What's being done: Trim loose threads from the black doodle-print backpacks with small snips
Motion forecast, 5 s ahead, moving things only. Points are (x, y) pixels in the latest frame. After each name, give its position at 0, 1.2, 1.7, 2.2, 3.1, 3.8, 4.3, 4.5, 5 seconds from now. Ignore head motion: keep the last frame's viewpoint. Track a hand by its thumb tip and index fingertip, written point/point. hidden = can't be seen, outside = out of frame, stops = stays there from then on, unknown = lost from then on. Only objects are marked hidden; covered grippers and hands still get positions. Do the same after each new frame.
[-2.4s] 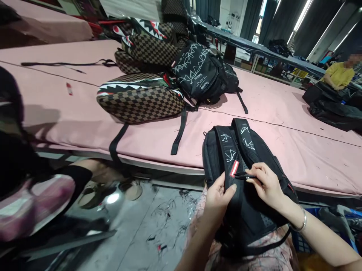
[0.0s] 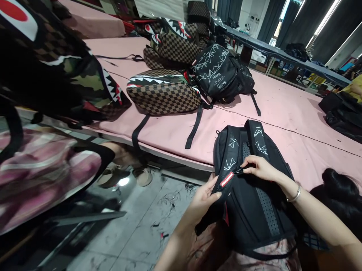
black doodle-print backpack: (253, 187) (247, 183) (247, 185) (248, 187) (254, 184) (296, 142) (292, 132) (300, 131) (324, 136)
small red-handled thread snips: (241, 171) (236, 166) (233, 168) (227, 173) (286, 167) (301, 191) (286, 191) (293, 190) (355, 177)
left hand: (224, 193)/(228, 176) (219, 190)/(224, 172) (220, 190)/(225, 173) (221, 191)/(225, 171) (221, 166)/(224, 172) (275, 113)/(261, 94) (308, 149)/(301, 135) (316, 143)/(313, 140) (320, 144)/(310, 143)
right hand: (244, 171)/(243, 170) (237, 167)/(236, 165) (231, 171)/(231, 170) (225, 174)/(225, 174) (283, 166)/(280, 163) (298, 182)/(313, 173) (283, 188)/(287, 174) (292, 188)/(289, 178) (342, 165)/(339, 155)

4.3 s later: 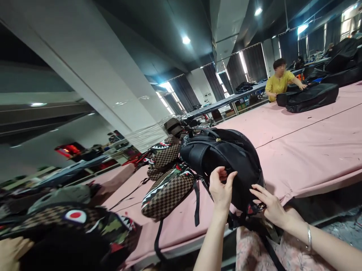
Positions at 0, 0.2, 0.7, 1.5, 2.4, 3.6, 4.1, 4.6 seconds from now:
black doodle-print backpack: (225, 167) (225, 165) (227, 164) (226, 165) (225, 163) (229, 169) (227, 175) (229, 178)
small red-handled thread snips: (260, 203) (260, 200) (263, 168) (254, 163) (256, 191) (248, 162) (244, 155) (242, 165)
left hand: (232, 173)/(224, 169) (228, 170)/(228, 168) (229, 169)/(228, 171) (224, 174)/(229, 176) (234, 176)/(233, 177) (193, 167)/(192, 149) (196, 165)/(198, 157) (204, 161)/(205, 165)
right hand: (259, 202)/(250, 191) (260, 198)/(251, 193) (250, 168)/(245, 165) (248, 163)/(245, 161) (246, 175)/(247, 185) (238, 162)/(237, 156) (232, 156)/(238, 156) (230, 165)/(239, 168)

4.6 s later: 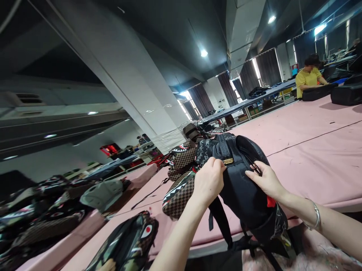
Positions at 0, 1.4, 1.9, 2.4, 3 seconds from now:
black doodle-print backpack: (246, 184) (257, 196) (268, 190) (272, 185) (267, 179)
small red-handled thread snips: (259, 172) (284, 158) (285, 138) (282, 142) (276, 147)
left hand: (223, 166)/(223, 170) (216, 184)/(214, 171) unknown
right hand: (247, 172)/(256, 175) (275, 160)/(270, 147) (279, 141)/(276, 136) unknown

